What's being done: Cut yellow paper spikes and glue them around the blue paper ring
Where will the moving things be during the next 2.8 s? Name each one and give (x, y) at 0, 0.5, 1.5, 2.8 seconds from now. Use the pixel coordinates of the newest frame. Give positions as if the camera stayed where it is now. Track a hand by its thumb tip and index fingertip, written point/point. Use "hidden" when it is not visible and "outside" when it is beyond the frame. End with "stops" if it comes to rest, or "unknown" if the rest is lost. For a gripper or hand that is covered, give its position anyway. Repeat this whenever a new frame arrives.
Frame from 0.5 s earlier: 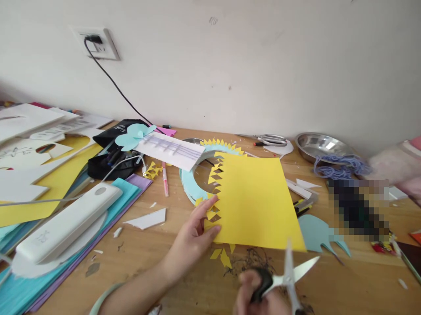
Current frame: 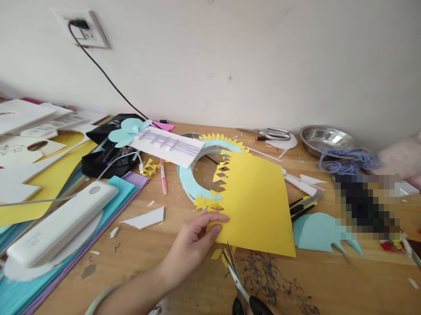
black-handled scissors: hidden hidden (248, 278) (249, 288)
left hand: (222, 228)/(228, 224) (230, 241)/(237, 224) (232, 240)/(234, 221) (233, 263)/(229, 231)

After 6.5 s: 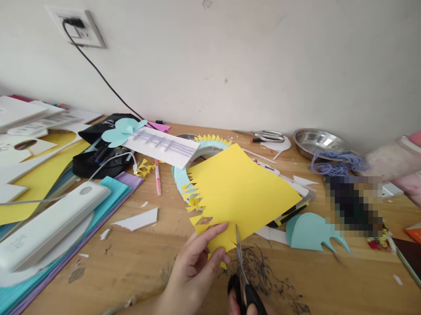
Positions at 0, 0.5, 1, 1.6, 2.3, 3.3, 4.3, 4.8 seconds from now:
yellow paper sheet with jagged edge: (238, 192) (235, 196) (243, 203) (245, 204) (243, 203) (234, 195) (240, 205) (239, 204)
left hand: (223, 246)/(225, 225) (222, 236)/(218, 225) (220, 238)/(219, 220) (220, 237)/(217, 215) (217, 237)/(216, 214) (209, 224)/(206, 205) (216, 237)/(214, 215) (214, 236)/(214, 213)

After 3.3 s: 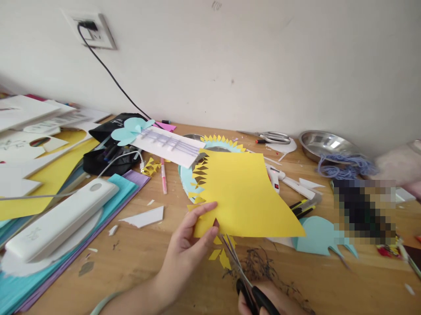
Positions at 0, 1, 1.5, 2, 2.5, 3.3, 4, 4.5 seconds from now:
yellow paper sheet with jagged edge: (240, 196) (247, 206) (246, 205) (243, 204) (246, 207) (235, 207) (238, 206) (238, 204)
left hand: (215, 224)/(212, 205) (222, 238)/(220, 216) (221, 236)/(220, 214) (226, 238)/(220, 219) (227, 238)/(227, 222) (218, 243)/(215, 216) (219, 238)/(217, 213) (220, 240)/(218, 212)
right hand: outside outside outside outside outside outside (253, 314)/outside (266, 313)/outside

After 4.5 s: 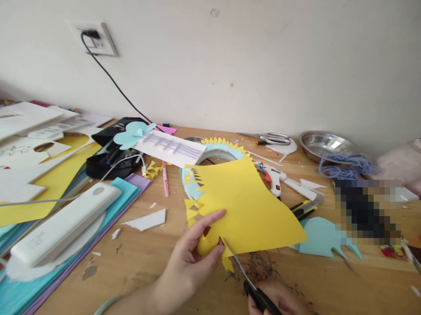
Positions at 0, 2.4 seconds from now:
yellow paper sheet with jagged edge: (239, 207) (231, 195)
left hand: (222, 243)/(220, 214) (221, 266)/(228, 230)
right hand: outside (249, 307)/outside

